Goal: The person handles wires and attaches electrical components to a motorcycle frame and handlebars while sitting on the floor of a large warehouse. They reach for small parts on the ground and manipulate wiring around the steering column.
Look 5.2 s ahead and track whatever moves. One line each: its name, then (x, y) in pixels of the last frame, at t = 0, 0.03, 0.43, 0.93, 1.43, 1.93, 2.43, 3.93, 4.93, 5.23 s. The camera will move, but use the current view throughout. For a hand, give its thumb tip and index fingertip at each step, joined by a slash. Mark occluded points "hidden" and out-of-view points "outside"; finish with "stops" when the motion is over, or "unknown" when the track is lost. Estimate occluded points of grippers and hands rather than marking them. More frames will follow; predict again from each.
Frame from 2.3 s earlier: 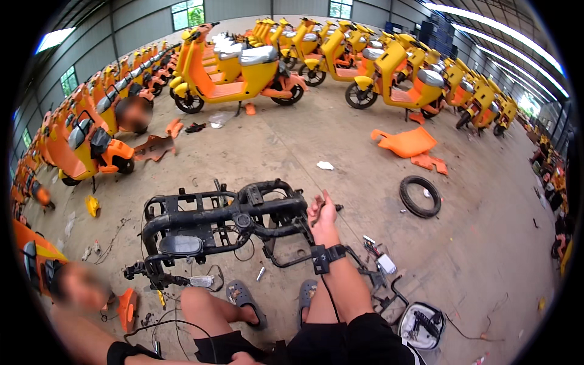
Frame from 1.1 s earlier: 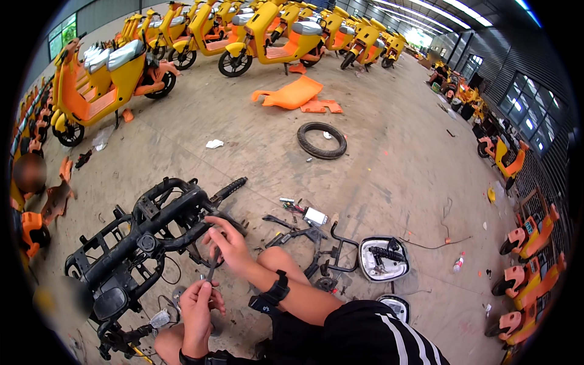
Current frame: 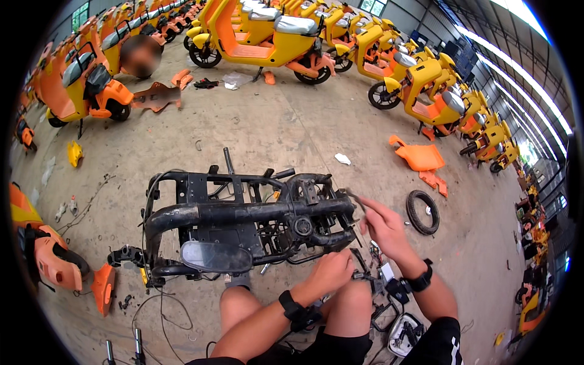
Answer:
dark L-shaped hex key: (360, 204) (353, 204) (327, 187) (440, 261) (411, 214) (359, 145) (326, 186) (324, 152) (294, 172) (298, 198)
left hand: (351, 259)/(348, 261) (348, 261)/(346, 261) (340, 266)/(335, 265) (329, 269)/(323, 268) (340, 289)/(335, 285) (335, 277)/(329, 272) (340, 270)/(333, 265) (340, 267)/(336, 263) (336, 269)/(334, 265) (335, 269)/(333, 266)
right hand: (367, 213)/(358, 202) (360, 209)/(352, 198) (331, 198)/(327, 183) (441, 277)/(443, 269) (527, 308)/(530, 304) (363, 152)/(358, 145) (334, 192)/(327, 178) (324, 169)/(312, 155) (290, 180)/(286, 169) (303, 194)/(295, 189)

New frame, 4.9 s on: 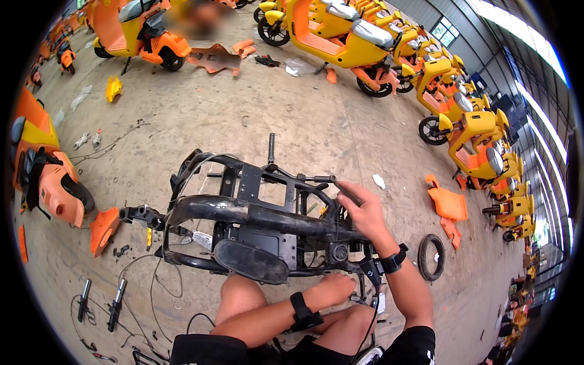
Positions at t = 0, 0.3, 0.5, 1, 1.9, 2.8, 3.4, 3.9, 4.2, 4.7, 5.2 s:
dark L-shaped hex key: (347, 193) (344, 222) (356, 230) (371, 246) (380, 229) (380, 230) (375, 178) (345, 215) (359, 238) (396, 218) (370, 225)
right hand: (340, 199)/(339, 186) (349, 219)/(345, 212) (364, 231)/(358, 228) (364, 243)/(369, 236) (397, 229)/(390, 249) (393, 227)/(386, 230) (369, 192)/(367, 182) (357, 214)/(351, 208) (371, 228)/(364, 226) (373, 215)/(370, 212) (357, 212)/(360, 205)

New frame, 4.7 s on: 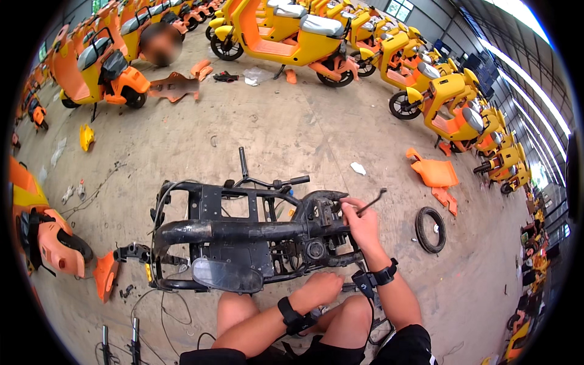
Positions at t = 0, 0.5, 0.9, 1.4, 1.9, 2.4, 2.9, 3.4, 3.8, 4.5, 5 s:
dark L-shaped hex key: (370, 203) (344, 216) (325, 198) (321, 204) (320, 205) (322, 200) (329, 198) (351, 212) (357, 207) (339, 203) (340, 198)
right hand: (345, 206)/(343, 202) (327, 206)/(329, 199) (321, 201)/(327, 200) (318, 202)/(326, 201) (317, 202)/(324, 201) (317, 202)/(325, 196) (321, 200)/(331, 199) (329, 208)/(332, 201) (330, 208)/(333, 201) (329, 205)/(334, 196) (328, 200)/(335, 197)

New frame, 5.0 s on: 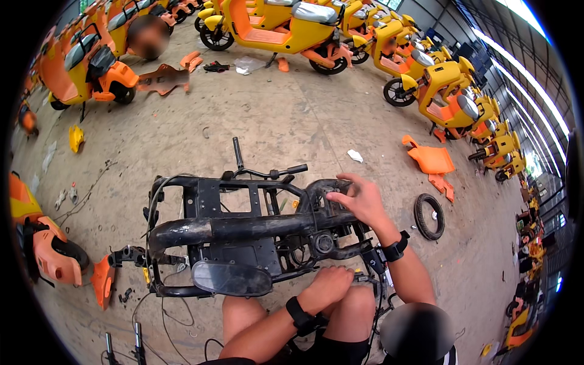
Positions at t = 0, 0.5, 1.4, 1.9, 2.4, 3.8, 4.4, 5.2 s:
dark L-shaped hex key: (346, 187) (351, 199) (355, 197) (357, 200) (353, 197) (390, 275) (398, 281) (399, 281)
left hand: (343, 280)/(344, 277) (342, 281)/(342, 278) (340, 282)/(341, 276) (340, 282)/(342, 276) (340, 282)/(341, 275) (368, 274)/(368, 263) (368, 277)/(371, 271) (371, 280)/(371, 277)
right hand: (334, 190)/(341, 186) (336, 194)/(339, 187) (335, 196)/(339, 188) (338, 196)/(337, 187) (335, 193)/(337, 186) (376, 268)/(367, 259) (377, 280)/(368, 267) (382, 280)/(377, 268)

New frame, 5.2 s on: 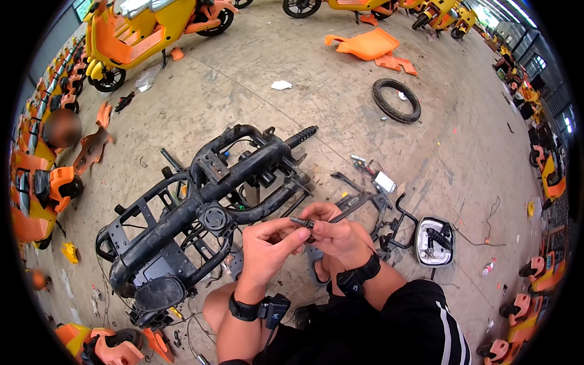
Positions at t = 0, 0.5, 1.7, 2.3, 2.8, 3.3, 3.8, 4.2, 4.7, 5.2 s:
dark L-shaped hex key: (345, 214) (343, 212) (337, 215) (373, 194) hidden hidden hidden hidden hidden hidden
left hand: (303, 231)/(304, 225) (299, 227)/(298, 223) (298, 231)/(302, 232) (285, 219)/(292, 225) (288, 215)/(288, 234) (210, 271)/(218, 286) (203, 290)/(214, 299) (200, 307)/(211, 308) (226, 283)/(234, 283) (242, 287)/(252, 281)
right hand: (317, 226)/(302, 213) (310, 222)/(300, 209) (308, 230)/(288, 204) (385, 193)/(367, 180) (426, 270)/(422, 270) (385, 284)/(384, 290) (379, 291)/(377, 296) (389, 293)/(389, 291) (417, 267)/(416, 266) (368, 283)/(358, 288)

